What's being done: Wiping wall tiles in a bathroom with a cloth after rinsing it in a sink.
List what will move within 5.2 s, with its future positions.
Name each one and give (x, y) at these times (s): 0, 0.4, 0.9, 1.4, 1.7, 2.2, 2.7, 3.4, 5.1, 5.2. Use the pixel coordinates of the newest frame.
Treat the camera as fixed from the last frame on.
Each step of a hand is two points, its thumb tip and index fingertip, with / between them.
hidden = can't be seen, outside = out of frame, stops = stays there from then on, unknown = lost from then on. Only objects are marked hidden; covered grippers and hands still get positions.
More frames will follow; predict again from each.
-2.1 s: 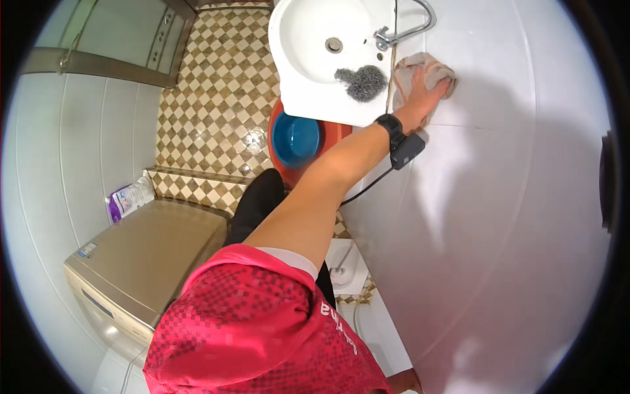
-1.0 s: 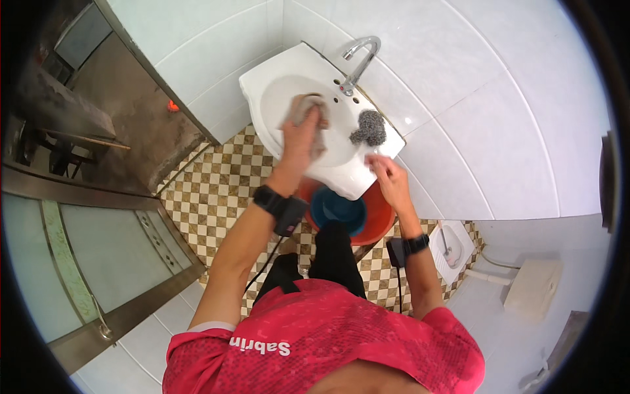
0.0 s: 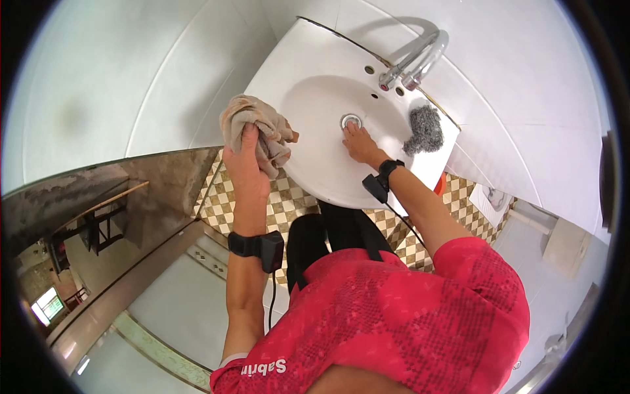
beige cleaning cloth: (260, 130) (290, 84) (286, 94) (257, 100) (304, 126) (337, 136) (338, 119) (347, 136) (352, 134) (354, 136)
chrome faucet lever: (386, 82) (386, 82) (381, 81) (371, 83) stops
left hand: (247, 122)/(245, 114) (292, 68)/(290, 63) (290, 78)/(296, 76) (257, 79)/(264, 73) (310, 97)/(319, 101) (361, 133)/(348, 107) (380, 90)/(385, 82) (396, 96)/(397, 90) (370, 91)/(384, 82) (369, 90)/(382, 77)
right hand: (343, 143)/(345, 129) (361, 134)/(361, 119) (375, 98)/(398, 81) (316, 149)/(324, 125) (351, 191)/(365, 174) (353, 154)/(352, 154) (351, 166)/(363, 157) (370, 144)/(384, 134) (398, 128)/(394, 131) (396, 125)/(392, 129)

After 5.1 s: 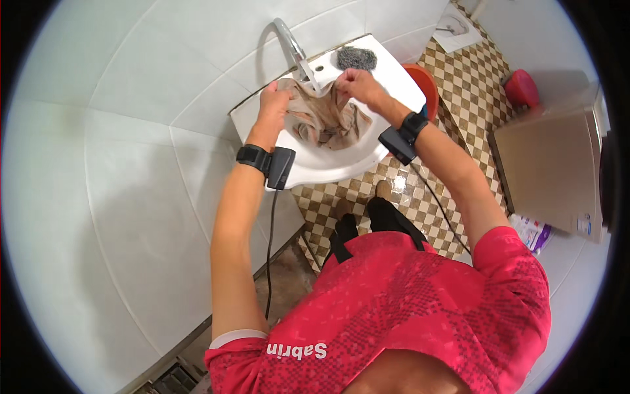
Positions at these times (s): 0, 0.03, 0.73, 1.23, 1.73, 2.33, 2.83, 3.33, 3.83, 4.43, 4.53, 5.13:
beige cleaning cloth: (325, 116) (328, 117) (327, 122) (313, 83) (313, 106) (334, 120) (328, 109) (318, 129) (325, 112) (323, 107) (323, 108) (324, 121)
left hand: (298, 88)/(297, 76) (298, 89)/(294, 76) (313, 101)/(308, 96) (290, 33)/(286, 26) (276, 79)/(272, 68) (326, 130)/(318, 112) (316, 101)/(306, 94) (310, 117)/(312, 115) (312, 93)/(307, 93) (298, 90)/(294, 90) (291, 90)/(286, 93) (319, 137)/(312, 128)
right hand: (336, 81)/(338, 86) (333, 82)/(335, 86) (335, 93)/(330, 89) (320, 129)/(326, 96) (347, 109)/(343, 102) (339, 120)/(339, 111) (336, 99)/(328, 86) (330, 121)/(331, 126) (344, 96)/(340, 99) (342, 90)/(342, 89) (351, 87)/(351, 88) (331, 133)/(326, 131)

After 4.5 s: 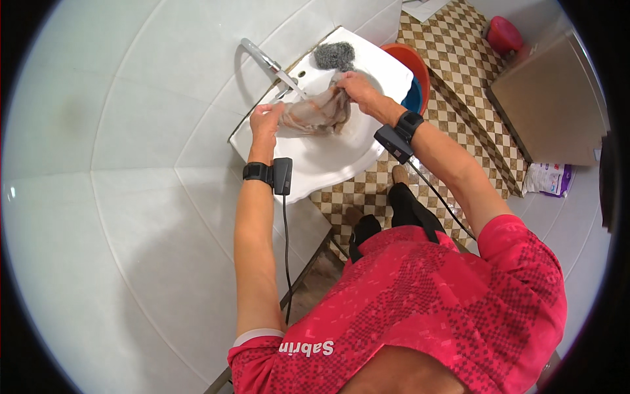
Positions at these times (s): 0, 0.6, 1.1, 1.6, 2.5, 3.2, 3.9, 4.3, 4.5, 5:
beige cleaning cloth: (315, 111) (320, 124) (324, 120) (314, 117) (328, 122) (312, 142) (316, 107) (316, 118) (324, 123) (336, 123)
left hand: (279, 103)/(275, 107) (320, 140)/(311, 133) (302, 102)/(298, 98) (284, 124)/(282, 116) (315, 171)/(315, 163) (312, 161)/(298, 142) (330, 126)/(323, 123) (277, 134)/(275, 137) (285, 134)/(285, 137) (313, 158)/(315, 143)
right hand: (335, 83)/(335, 83) (330, 133)/(325, 133) (330, 125)/(322, 105) (334, 105)/(339, 96) (347, 144)/(337, 138) (310, 126)/(313, 124) (293, 84)/(286, 81) (347, 75)/(343, 73) (359, 96)/(352, 90) (373, 141)/(370, 134)

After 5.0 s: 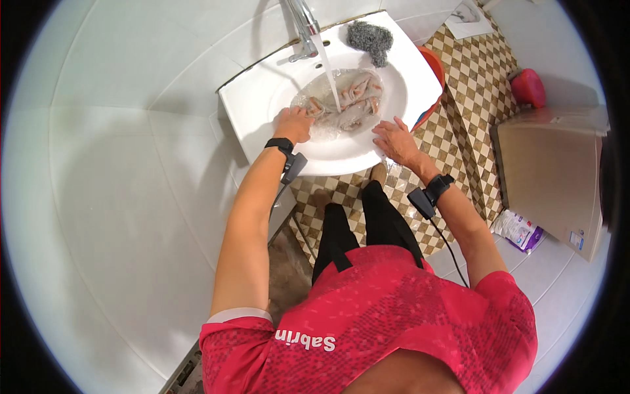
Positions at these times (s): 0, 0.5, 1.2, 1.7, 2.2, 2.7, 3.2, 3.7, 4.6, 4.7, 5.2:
beige cleaning cloth: (343, 106) (337, 111) (304, 81) (338, 97) (346, 105) (333, 122) (341, 88) (342, 108) (348, 85) (346, 89) (339, 119)
right hand: (378, 141)/(376, 132) (373, 139)/(370, 131) (353, 15)/outside (377, 85)/(369, 80) (371, 114)/(365, 111) (356, 125)/(354, 99) (381, 55)/(373, 66) (358, 98)/(362, 90) (365, 83)/(361, 62) (379, 77)/(375, 63) (356, 118)/(351, 104)

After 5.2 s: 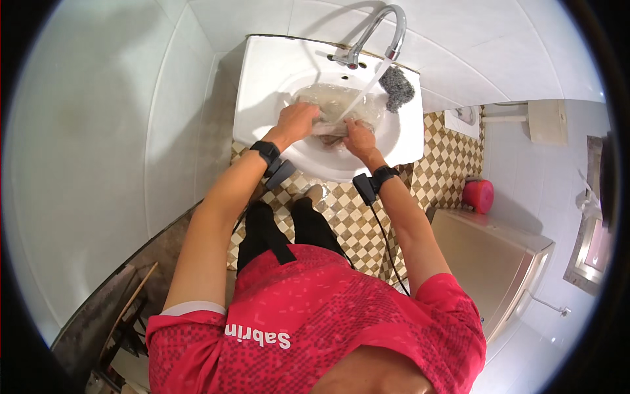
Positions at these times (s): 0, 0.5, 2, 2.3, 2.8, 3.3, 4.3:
left hand: (310, 118)/(315, 113) (310, 125)/(307, 115) (318, 94)/(338, 110) (326, 83)/(325, 91) (342, 106)/(335, 105) (356, 116)/(352, 105) (342, 106)/(335, 108)
right hand: (343, 137)/(346, 123) (356, 121)/(359, 110) (344, 108)/(348, 111) (357, 110)/(354, 110) (342, 112)/(333, 113) (362, 114)/(335, 109) (356, 114)/(353, 117)

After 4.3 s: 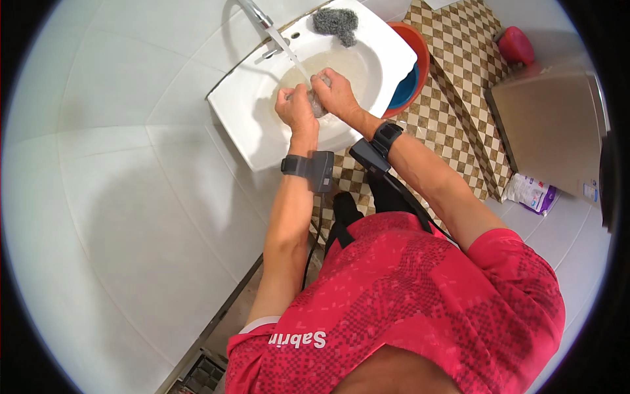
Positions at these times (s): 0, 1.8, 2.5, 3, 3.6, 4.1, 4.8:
beige cleaning cloth: (315, 100) (287, 47) (418, 48) (493, 130) (478, 91) (414, 61) outside
left hand: (299, 85)/(296, 91) (209, 24)/(218, 29) (239, 76)/(240, 73) (262, 61)/(263, 58) (261, 54)/(260, 49) (423, 79)/(419, 33) outside
right hand: (314, 80)/(318, 83) (362, 78)/(337, 20) (473, 55)/(452, 37) (521, 114)/(519, 112) (499, 81)/(494, 77) (465, 40)/(459, 5) outside

